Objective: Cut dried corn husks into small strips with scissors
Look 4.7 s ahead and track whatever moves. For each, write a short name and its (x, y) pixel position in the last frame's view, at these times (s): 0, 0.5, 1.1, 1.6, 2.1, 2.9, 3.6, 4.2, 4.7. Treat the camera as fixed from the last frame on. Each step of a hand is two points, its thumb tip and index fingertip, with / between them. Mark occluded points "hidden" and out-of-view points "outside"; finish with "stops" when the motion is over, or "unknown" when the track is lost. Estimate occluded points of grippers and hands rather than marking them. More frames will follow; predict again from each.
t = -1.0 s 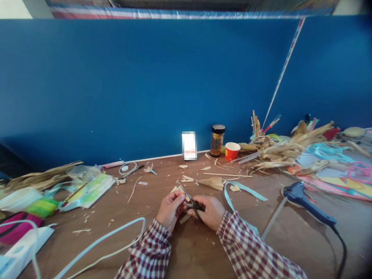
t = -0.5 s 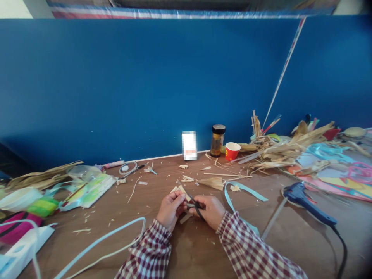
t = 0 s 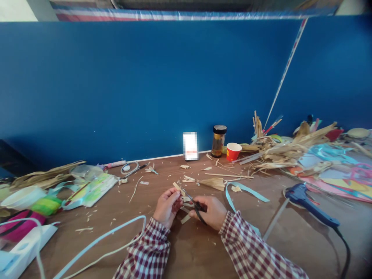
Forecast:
black-handled scissors: (194, 204) (193, 204) (193, 203) (192, 203) (192, 203) (193, 203) (198, 199) (200, 200) (207, 189)
small corn husk piece: (178, 188) (178, 187) (177, 186) (176, 187) (176, 186) (177, 186) (177, 187) (181, 189) (194, 200)
left hand: (181, 191)/(179, 192) (182, 191)/(179, 192) (183, 191)/(179, 191) (181, 190)/(178, 191) (183, 192)/(179, 190) (183, 192)/(179, 191) (183, 192)/(179, 190) (185, 193)/(182, 193) (193, 201)/(193, 200)
right hand: (191, 214)/(192, 210) (190, 214)/(193, 211) (191, 213)/(194, 211) (191, 213)/(196, 212) (191, 213)/(196, 212) (192, 212)/(197, 212) (192, 206)/(192, 200) (193, 202)/(192, 196) (199, 195)/(199, 185)

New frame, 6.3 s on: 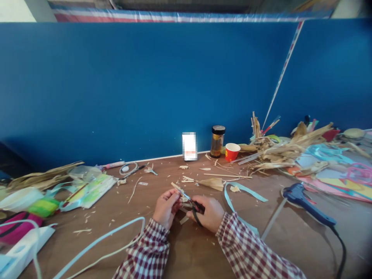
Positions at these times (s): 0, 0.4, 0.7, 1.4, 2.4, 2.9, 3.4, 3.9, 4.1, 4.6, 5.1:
black-handled scissors: (192, 203) (192, 204) (192, 203) (192, 203) (194, 203) (196, 202) (200, 198) (197, 201) stops
small corn husk piece: (176, 188) (178, 188) (178, 188) (178, 189) (179, 189) (179, 190) (186, 196) stops
left hand: (181, 192)/(180, 193) (183, 194)/(181, 195) (183, 194)/(181, 195) (184, 194)/(182, 195) (184, 193)/(182, 196) (186, 194)/(182, 197) (192, 198)/(189, 201) (189, 196)/(187, 198) stops
right hand: (188, 214)/(195, 212) (189, 213)/(195, 213) (189, 213)/(194, 213) (189, 213)/(194, 212) (189, 210)/(195, 210) (190, 208)/(193, 206) (190, 204)/(192, 195) (192, 208)/(190, 198) stops

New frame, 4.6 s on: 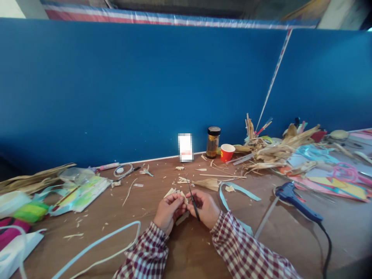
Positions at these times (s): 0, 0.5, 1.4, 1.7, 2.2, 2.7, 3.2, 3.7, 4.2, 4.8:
black-handled scissors: (193, 200) (193, 202) (189, 201) (189, 202) (190, 201) (190, 202) (187, 205) (192, 203) (195, 195) (200, 191)
small corn husk piece: (184, 198) (184, 199) (179, 195) (179, 195) (179, 194) (178, 194) (180, 196) (179, 195) (172, 194) (169, 193)
left hand: (185, 197)/(183, 199) (185, 197)/(183, 200) (178, 194)/(177, 196) (179, 194)/(177, 195) (178, 194)/(176, 194) (178, 194)/(177, 195) (180, 195)/(179, 197) (178, 193)/(177, 194) (168, 193)/(170, 191) (162, 191)/(161, 189)
right hand: (187, 208)/(186, 199) (187, 208)/(186, 199) (185, 211)/(188, 204) (185, 212)/(187, 207) (185, 211)/(187, 206) (185, 210)/(188, 208) (184, 214)/(191, 213) (187, 207)/(188, 206) (193, 200)/(191, 195) (199, 201)/(205, 194)

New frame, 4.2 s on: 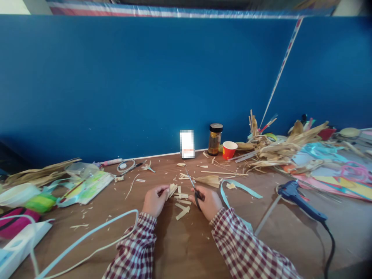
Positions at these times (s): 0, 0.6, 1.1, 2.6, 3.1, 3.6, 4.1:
left hand: (169, 189)/(171, 187) (163, 187)/(163, 184) (167, 186)/(165, 183) (180, 199)/(185, 196) (183, 206)/(184, 205) (177, 196)/(181, 194) (185, 209)/(181, 210)
right hand: (193, 196)/(192, 191) (200, 197)/(205, 191) (201, 194)/(200, 185) stops

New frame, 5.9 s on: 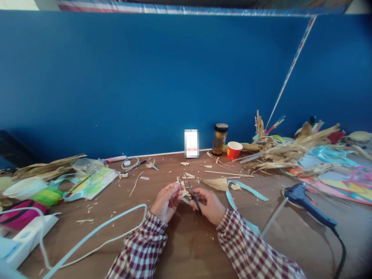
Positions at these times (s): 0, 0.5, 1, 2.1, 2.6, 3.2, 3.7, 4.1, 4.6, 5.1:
right hand: (189, 203)/(189, 195) (188, 204)/(187, 196) (188, 208)/(185, 200) stops

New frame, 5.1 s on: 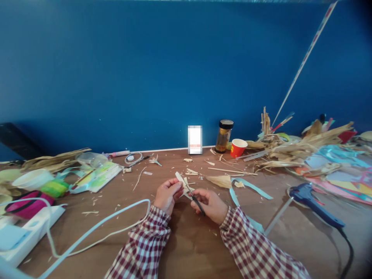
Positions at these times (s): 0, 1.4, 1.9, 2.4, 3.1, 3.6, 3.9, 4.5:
right hand: (191, 203)/(189, 198) (191, 203)/(188, 198) (190, 204)/(188, 199) (190, 204)/(188, 198) (189, 204)/(188, 199) (190, 203)/(188, 198) (190, 204)/(188, 198) (194, 196)/(196, 188)

